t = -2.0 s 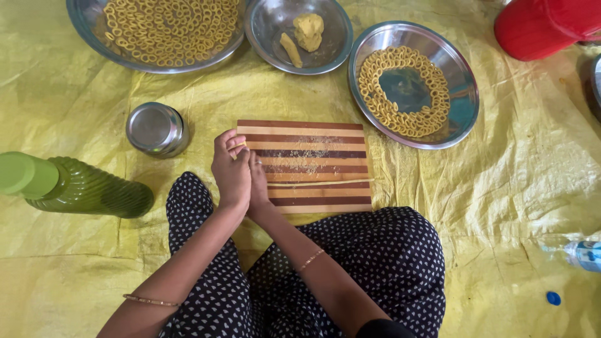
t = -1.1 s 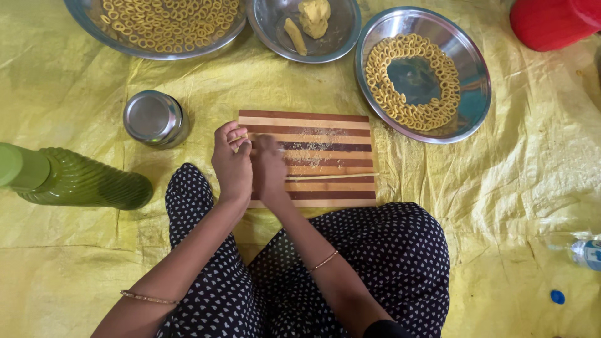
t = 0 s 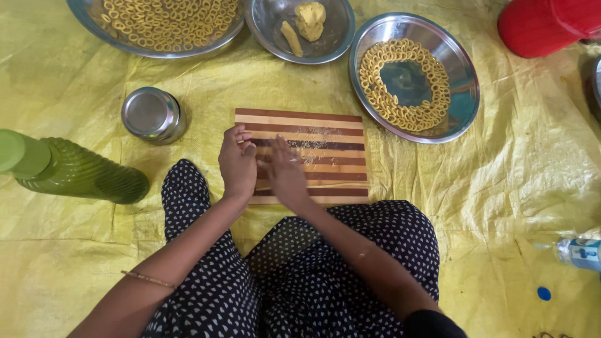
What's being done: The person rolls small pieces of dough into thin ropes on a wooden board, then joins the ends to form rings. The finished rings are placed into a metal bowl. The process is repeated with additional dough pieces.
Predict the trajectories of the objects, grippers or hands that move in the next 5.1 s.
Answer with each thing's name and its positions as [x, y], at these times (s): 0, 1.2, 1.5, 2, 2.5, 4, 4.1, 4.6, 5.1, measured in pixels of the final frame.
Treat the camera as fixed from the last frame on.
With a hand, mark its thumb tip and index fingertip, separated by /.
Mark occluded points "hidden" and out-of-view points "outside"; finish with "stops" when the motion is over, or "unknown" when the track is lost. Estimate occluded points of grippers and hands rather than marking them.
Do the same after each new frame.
thin dough rope: [313, 186] [314, 170] [314, 170] [313, 166] [310, 163] [306, 167] [307, 167] [329, 182] [325, 183]
small dough ring: hidden hidden hidden hidden hidden hidden [279, 156] [282, 148] [292, 157]
left hand: [251, 144]/[244, 127] [279, 164]/[284, 154] [293, 172]/[294, 168] [293, 176]/[295, 167] [286, 160]/[286, 159] [275, 166]/[282, 161] [272, 163]/[277, 161] [275, 151]/[280, 150] [286, 156]/[287, 155]
right hand: [262, 163]/[274, 139] [311, 161]/[309, 158] [314, 157]/[312, 155] [313, 157]/[311, 154] [311, 165]/[309, 155] [302, 167]/[303, 157] [304, 167]/[301, 158] [293, 171]/[290, 160] [301, 159]/[299, 153]

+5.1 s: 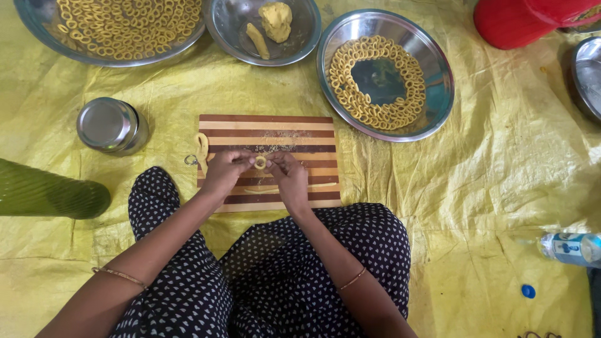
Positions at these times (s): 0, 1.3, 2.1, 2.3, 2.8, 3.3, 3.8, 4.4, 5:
steel bowl with dough rings: [385, 75] [385, 75] [385, 75] [385, 75] [389, 78] [379, 93] stops
small dough ring: [260, 162] [259, 163] [258, 165] [255, 163] [252, 162] [253, 162] [259, 163] [370, 112] [366, 111]
left hand: [254, 161]/[257, 160] [247, 168]/[255, 163] [250, 167]/[254, 165] [251, 165]/[252, 165] [250, 164]/[250, 164] [249, 163]/[250, 163] [251, 163]/[254, 163] [283, 195]/[275, 194] [275, 196]/[270, 186]
right hand: [268, 164]/[267, 157] [269, 164]/[267, 158] [262, 166]/[265, 155] [265, 164]/[266, 154] [344, 140]/[366, 122] [326, 146]/[338, 131] [265, 166]/[263, 157] [370, 114]/[372, 106] [369, 112]/[364, 109]

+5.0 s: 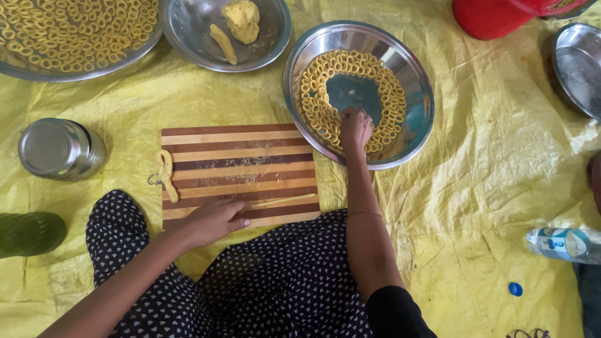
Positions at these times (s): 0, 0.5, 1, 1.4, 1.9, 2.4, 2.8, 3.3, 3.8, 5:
thin dough rope: [268, 203] [268, 203] [268, 203] [259, 205] [254, 188] [249, 189] [240, 190] [257, 192] [237, 200] [242, 200]
left hand: [250, 220]/[246, 206] [234, 206]/[230, 196] [209, 188]/[213, 187] [228, 201]/[235, 199] [233, 209]/[239, 204] [225, 199]/[234, 190] [214, 197]/[220, 197] [222, 201]/[228, 194] [223, 196]/[225, 185] [200, 182]/[206, 179]
right hand: [348, 115]/[343, 113] [364, 95]/[375, 84] [252, 218]/[247, 206] [246, 214]/[245, 207] [255, 193]/[253, 189] [240, 198]/[237, 181] [248, 198]/[234, 182] [249, 205]/[251, 190] [236, 206]/[232, 202] [234, 205]/[228, 200]

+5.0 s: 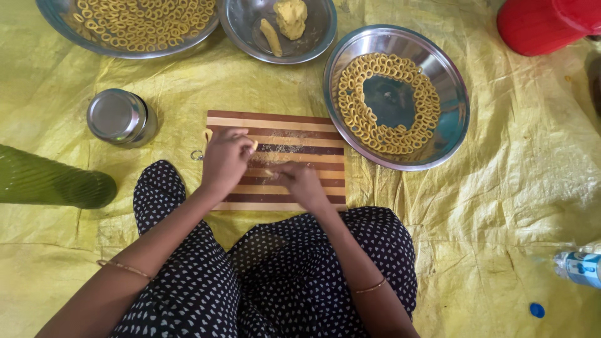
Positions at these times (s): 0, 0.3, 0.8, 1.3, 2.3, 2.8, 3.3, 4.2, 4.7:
small dough ring: [253, 146] [253, 144] [252, 145] [252, 146] [258, 147] [256, 147] [255, 145] [263, 157] [263, 163]
left hand: [248, 150]/[253, 149] [253, 148]/[255, 146] [254, 149]/[256, 147] [253, 146]/[257, 145] [256, 151]/[259, 147] [255, 150]/[258, 147] [255, 149]/[258, 147] [257, 157]/[261, 152] [259, 161]/[262, 160]
right hand: [273, 177]/[269, 172] [259, 192]/[255, 175] [261, 190]/[259, 178] [261, 189]/[259, 177] [261, 187]/[261, 174] [262, 187]/[261, 173] [262, 187]/[262, 174] [267, 169]/[265, 152] [269, 161]/[268, 158]

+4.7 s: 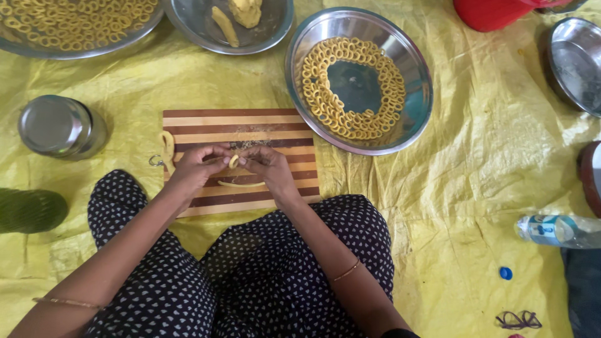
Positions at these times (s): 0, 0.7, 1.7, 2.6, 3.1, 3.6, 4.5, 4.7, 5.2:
thin dough rope: [252, 185] [252, 185] [252, 185] [252, 170] [253, 156] [243, 177] [249, 182] [248, 175] [248, 173]
small dough ring: [234, 161] [365, 98] [347, 106] hidden hidden hidden hidden hidden hidden
left hand: [229, 160]/[232, 158] [213, 148]/[218, 147] [210, 150]/[215, 148] [229, 171]/[239, 167] [232, 178]/[239, 173] [214, 174]/[213, 174] [199, 164]/[203, 166] [199, 160]/[203, 163] [199, 159]/[202, 162]
right hand: [240, 160]/[239, 156] [366, 101]/[370, 95] [358, 106]/[352, 98] [250, 175]/[251, 170] [257, 159]/[253, 155] [254, 175]/[254, 168] [196, 227]/[211, 187] [194, 212]/[211, 172] [192, 213]/[208, 174]

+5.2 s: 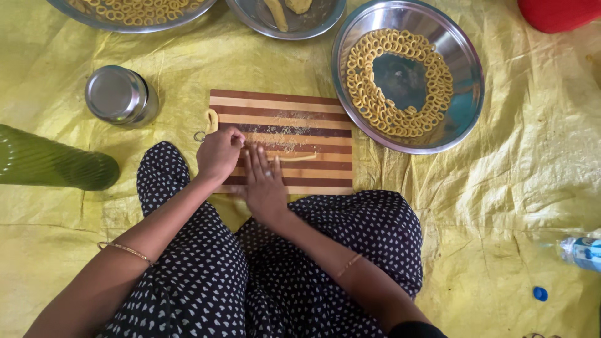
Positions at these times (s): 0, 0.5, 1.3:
right hand: [230, 190]/[248, 154] [226, 190]/[241, 153] [221, 200]/[232, 165]

